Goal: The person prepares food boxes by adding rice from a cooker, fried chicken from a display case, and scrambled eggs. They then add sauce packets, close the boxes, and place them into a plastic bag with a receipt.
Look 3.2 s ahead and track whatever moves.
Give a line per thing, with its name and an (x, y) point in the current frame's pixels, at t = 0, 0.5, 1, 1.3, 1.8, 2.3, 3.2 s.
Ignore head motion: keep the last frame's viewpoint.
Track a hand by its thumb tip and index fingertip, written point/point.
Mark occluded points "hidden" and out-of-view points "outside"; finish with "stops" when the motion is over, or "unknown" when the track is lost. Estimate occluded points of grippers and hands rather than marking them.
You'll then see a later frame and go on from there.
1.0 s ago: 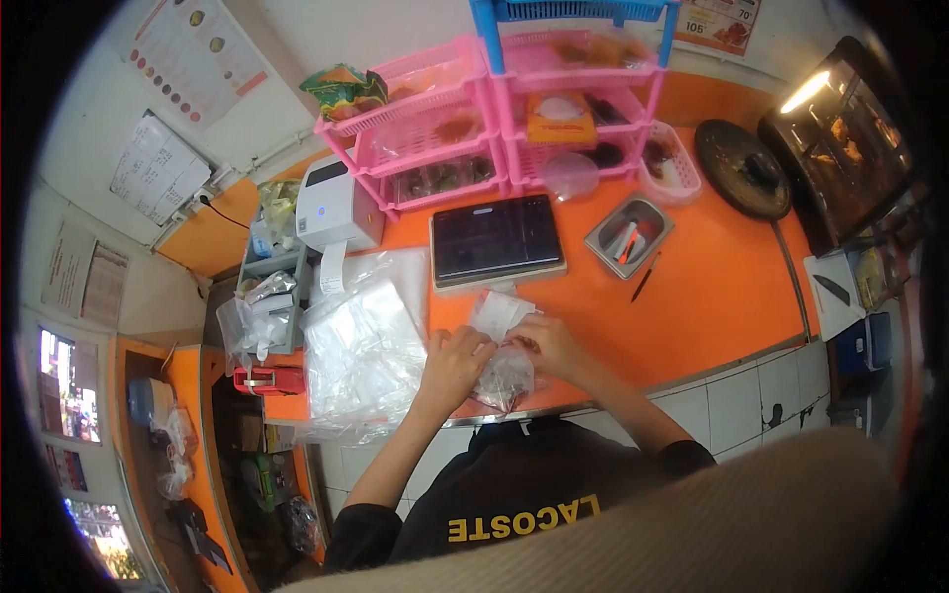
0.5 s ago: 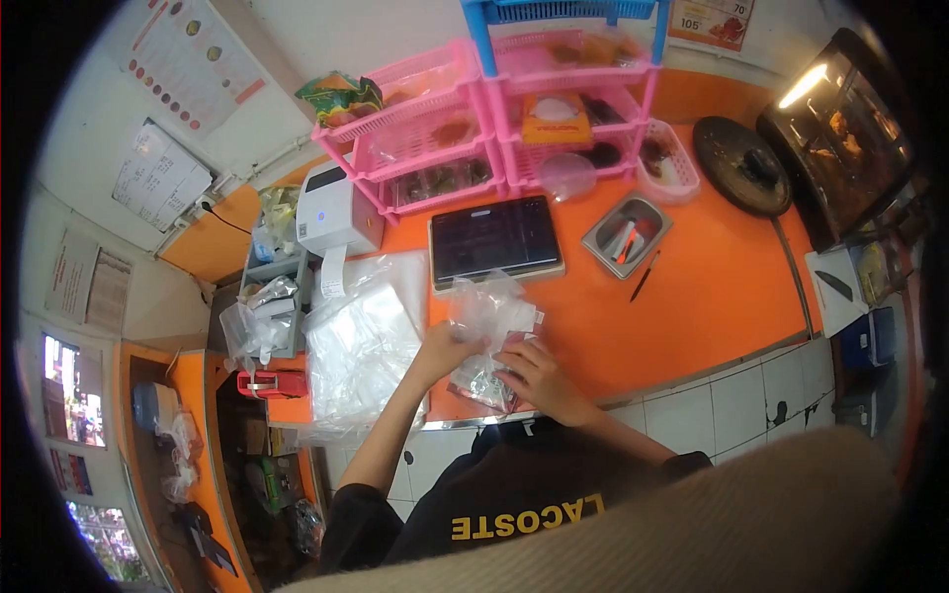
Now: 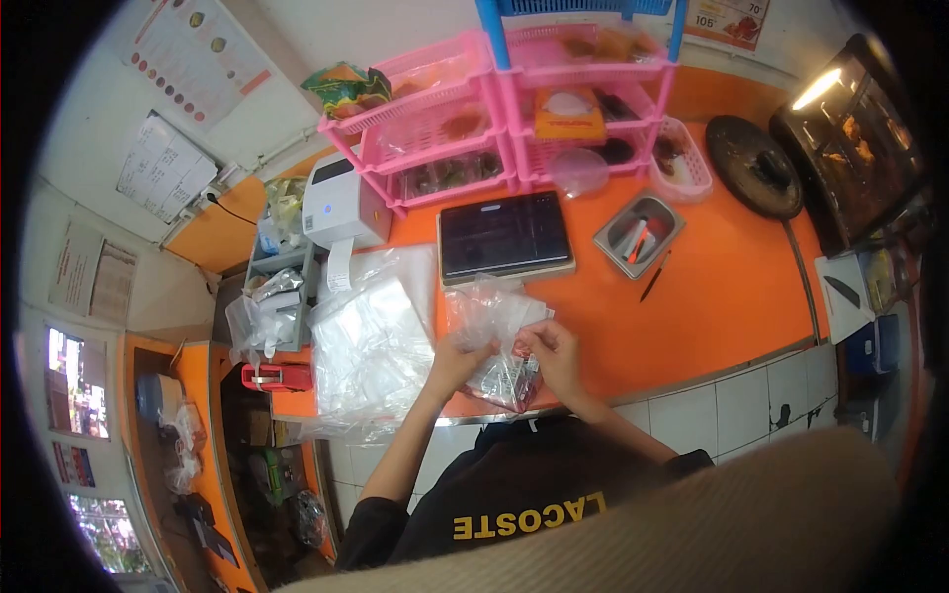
clear plastic bag with red food box: (500, 363) (496, 366) (503, 372) (516, 369) (510, 367) (479, 371) (263, 499)
left hand: (495, 343)/(490, 335) (493, 346)/(488, 339) (491, 364)/(492, 342) (498, 359)/(507, 342) (495, 364)/(496, 339) (443, 399)/(430, 385) (290, 518)/(299, 493)
right hand: (520, 336)/(520, 337) (510, 352)/(509, 344) (512, 347)/(509, 331) (526, 348)/(527, 335) (532, 335)/(535, 325) (492, 364)/(462, 328) (247, 487)/(260, 478)

